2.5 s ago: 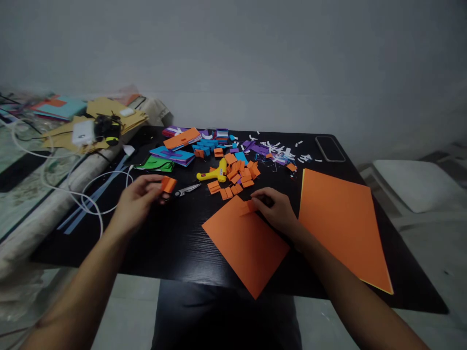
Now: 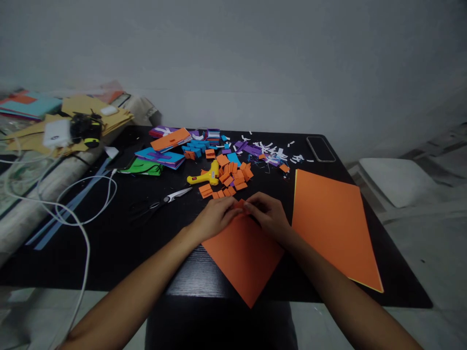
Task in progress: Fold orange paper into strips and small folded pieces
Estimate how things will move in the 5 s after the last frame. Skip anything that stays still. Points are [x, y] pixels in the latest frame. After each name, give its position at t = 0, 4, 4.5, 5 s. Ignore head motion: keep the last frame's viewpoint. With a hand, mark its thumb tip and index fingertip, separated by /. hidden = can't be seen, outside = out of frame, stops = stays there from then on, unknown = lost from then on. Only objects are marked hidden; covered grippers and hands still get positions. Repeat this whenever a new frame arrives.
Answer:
long translucent glue stick: hidden hidden [310, 325] [282, 283]
small folded orange paper piece: [240, 204] [256, 196] stops
right hand: [243, 203]/[245, 208] [258, 192]/[257, 188] [213, 292]/[225, 292] [234, 223]/[232, 228]

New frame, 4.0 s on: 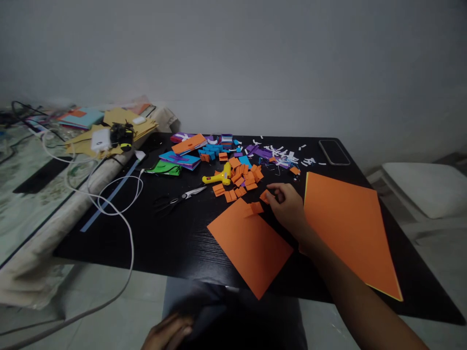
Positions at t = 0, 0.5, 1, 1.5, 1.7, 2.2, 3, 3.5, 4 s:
yellow hot glue gun: [223, 177] [223, 177] [223, 177] [221, 170] [217, 169] [201, 161] stops
long translucent glue stick: hidden [315, 315] [288, 274] [257, 253] [260, 244] [264, 220] [245, 214] [244, 211] [288, 197]
right hand: [268, 192]/[267, 189] [224, 275]/[235, 278] [244, 218]/[242, 222] [238, 208]/[239, 210] [241, 196]/[241, 200] [239, 170]/[243, 174] [224, 165]/[233, 170] [225, 168]/[232, 173] [269, 158]/[284, 163]

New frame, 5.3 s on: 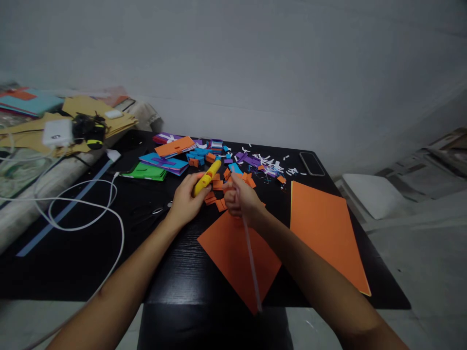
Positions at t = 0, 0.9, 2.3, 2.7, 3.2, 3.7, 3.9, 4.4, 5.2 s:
yellow hot glue gun: [207, 179] [206, 172] [204, 165] [211, 170] [214, 180] [205, 179] [204, 180] [213, 197] [215, 193]
long translucent glue stick: [249, 245] [234, 260] [227, 249] [223, 251] [122, 235] [111, 189] [119, 185] [151, 169] [141, 185]
creased orange paper strip: [248, 217] [248, 217] [248, 217] [248, 217] [248, 217] [248, 217] [245, 217] [247, 214] [236, 223]
left hand: [210, 185]/[209, 176] [204, 184]/[202, 168] [199, 182]/[200, 163] [204, 184]/[205, 165] [213, 190]/[216, 188] [213, 186]/[204, 199] [212, 187]/[203, 202] [217, 204]/[211, 212] [224, 199]/[218, 211]
right hand: [230, 174]/[224, 188] [213, 196]/[210, 206] [211, 196]/[205, 204] [213, 192]/[208, 198] [211, 196]/[201, 207] [248, 199]/[246, 195] [244, 217]/[239, 215] [245, 231]/[239, 227] [249, 255]/[241, 238]

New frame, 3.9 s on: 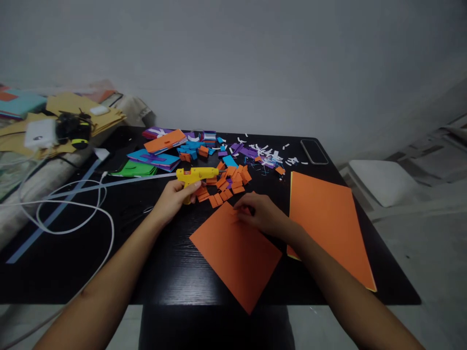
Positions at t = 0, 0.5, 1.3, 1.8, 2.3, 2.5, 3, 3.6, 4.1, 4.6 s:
yellow hot glue gun: [193, 176] [205, 194] [206, 189] [198, 181] [195, 179] [195, 178] [195, 179] [195, 179] [202, 188] [204, 200]
long translucent glue stick: [95, 188] [131, 168] [120, 185] [105, 191] [101, 197] [100, 195] [99, 197] [107, 193] [125, 177] [130, 155]
square orange paper sheet: [236, 254] [234, 254] [240, 256] [242, 255] [242, 254] [245, 256] [326, 220] [295, 208] stops
creased orange paper strip: [237, 214] [240, 210] [227, 221] [209, 224] [211, 226] [211, 226] [211, 226] [213, 226] [231, 218] [233, 216]
left hand: [202, 183]/[194, 199] [208, 201]/[203, 209] [214, 195]/[211, 208] [209, 185]/[208, 194] [206, 182]/[205, 194] [206, 182]/[205, 193] [207, 183]/[205, 194] [207, 182]/[205, 195] [208, 191]/[204, 208] [207, 207]/[199, 216]
right hand: [239, 212]/[234, 211] [240, 227]/[234, 223] [245, 252]/[236, 235] [226, 254]/[214, 229] [247, 247]/[247, 218] [258, 247]/[247, 227] [317, 209]/[319, 202] [228, 224]/[214, 212] [238, 230]/[232, 227] [237, 233]/[231, 228]

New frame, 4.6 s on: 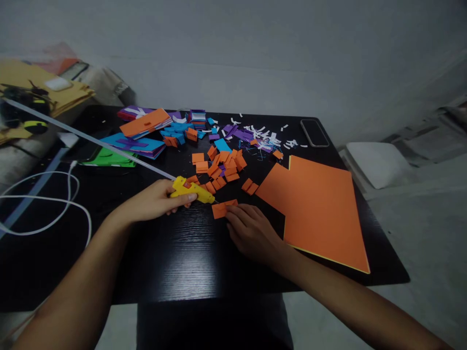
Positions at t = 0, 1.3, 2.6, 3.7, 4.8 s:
yellow hot glue gun: [193, 191] [195, 190] [191, 191] [199, 196] [165, 165]
long translucent glue stick: [91, 139] [98, 142] [96, 136] [105, 140] [80, 144]
left hand: [197, 199]/[189, 207] [202, 199]/[190, 209] [197, 198]/[180, 209] [204, 205]/[186, 214] [170, 181]/[165, 184]

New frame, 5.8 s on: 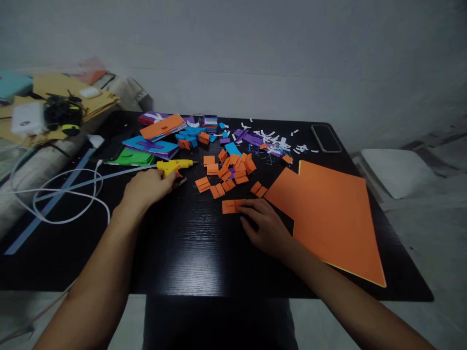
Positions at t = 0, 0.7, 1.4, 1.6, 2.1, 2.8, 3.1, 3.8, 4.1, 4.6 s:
long translucent glue stick: [91, 182] [101, 189] stops
small folded orange paper piece: [203, 184] [204, 185] [218, 192] [220, 193] [225, 200] [227, 200] [223, 199] [232, 204] [232, 205] [239, 208]
left hand: [181, 173]/[166, 187] [201, 184]/[198, 185] [220, 194]/[217, 186] [221, 196]/[220, 187] [225, 200]/[223, 194] [227, 202]/[228, 191] [225, 204]/[230, 194] [229, 206]/[223, 203] [237, 216]/[232, 213] [236, 206]/[232, 209]
right hand: [243, 217]/[233, 211] [243, 216]/[235, 210] [243, 217]/[234, 212] [243, 217]/[235, 211] [243, 217]/[235, 212] [242, 217]/[235, 212] [242, 217]/[235, 212] [245, 214]/[237, 211] [238, 219]/[236, 211] [241, 216]/[242, 217]

